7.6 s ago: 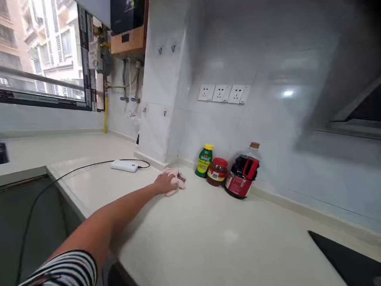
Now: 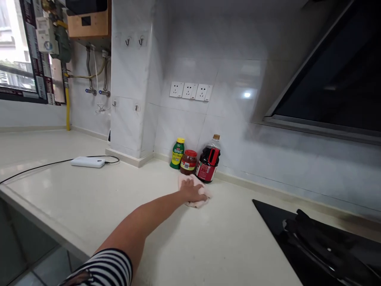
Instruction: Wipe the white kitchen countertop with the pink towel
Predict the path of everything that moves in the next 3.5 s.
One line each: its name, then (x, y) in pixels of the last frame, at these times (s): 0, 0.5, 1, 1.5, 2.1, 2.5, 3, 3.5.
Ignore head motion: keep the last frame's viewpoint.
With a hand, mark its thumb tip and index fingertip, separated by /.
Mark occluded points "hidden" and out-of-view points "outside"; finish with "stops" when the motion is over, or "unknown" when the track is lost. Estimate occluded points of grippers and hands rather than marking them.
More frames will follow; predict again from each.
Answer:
pink towel: (195, 191) (237, 285) (149, 183) (223, 251) outside outside outside outside
left hand: (206, 199)/(200, 188) outside (168, 196)/(166, 187) outside/(238, 254) outside (174, 275)/(172, 256) (141, 242)/(142, 238) (142, 244)/(144, 237)

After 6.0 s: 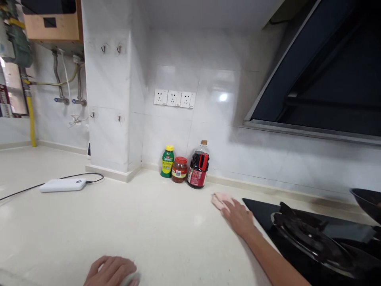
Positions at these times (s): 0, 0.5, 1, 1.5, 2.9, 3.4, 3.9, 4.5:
pink towel: (224, 203) (232, 208) (240, 212) (175, 192) hidden (113, 238) (242, 225) outside

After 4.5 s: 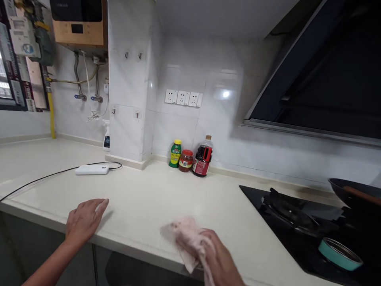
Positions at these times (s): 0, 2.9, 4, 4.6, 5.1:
pink towel: (193, 243) hidden (273, 262) (173, 252) (209, 269)

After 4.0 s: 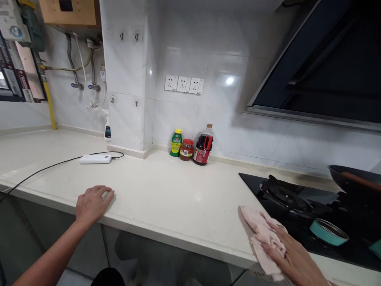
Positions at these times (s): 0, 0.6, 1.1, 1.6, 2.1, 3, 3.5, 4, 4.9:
pink towel: (264, 238) (174, 231) (206, 244) hidden hidden (266, 266) (248, 251) (234, 239) (211, 179)
right hand: (263, 243)/(261, 223) (159, 250)/(158, 227) (213, 259)/(200, 247) unknown

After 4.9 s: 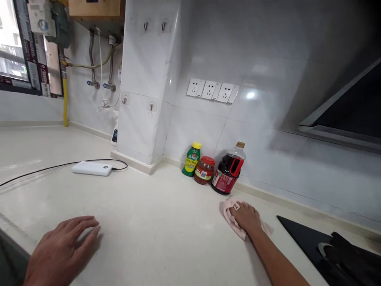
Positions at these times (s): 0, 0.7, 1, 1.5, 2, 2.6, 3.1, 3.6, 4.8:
pink towel: (237, 218) (185, 194) (169, 184) (131, 223) (216, 211) (163, 231) (201, 220) (246, 236) (250, 216)
left hand: (94, 232)/(98, 227) (93, 237)/(100, 229) (92, 234)/(97, 227) (90, 233)/(94, 228) (89, 231)/(94, 228) (89, 230)/(95, 228) (88, 229)/(92, 228) (89, 228)/(94, 230) (88, 223)/(89, 223)
right hand: (233, 213)/(231, 210) (181, 187)/(183, 180) (162, 179)/(164, 173) (124, 229)/(116, 206) (217, 208)/(215, 199) (155, 244)/(152, 217) (198, 227)/(193, 211) (235, 238)/(232, 224) (248, 215)/(247, 207)

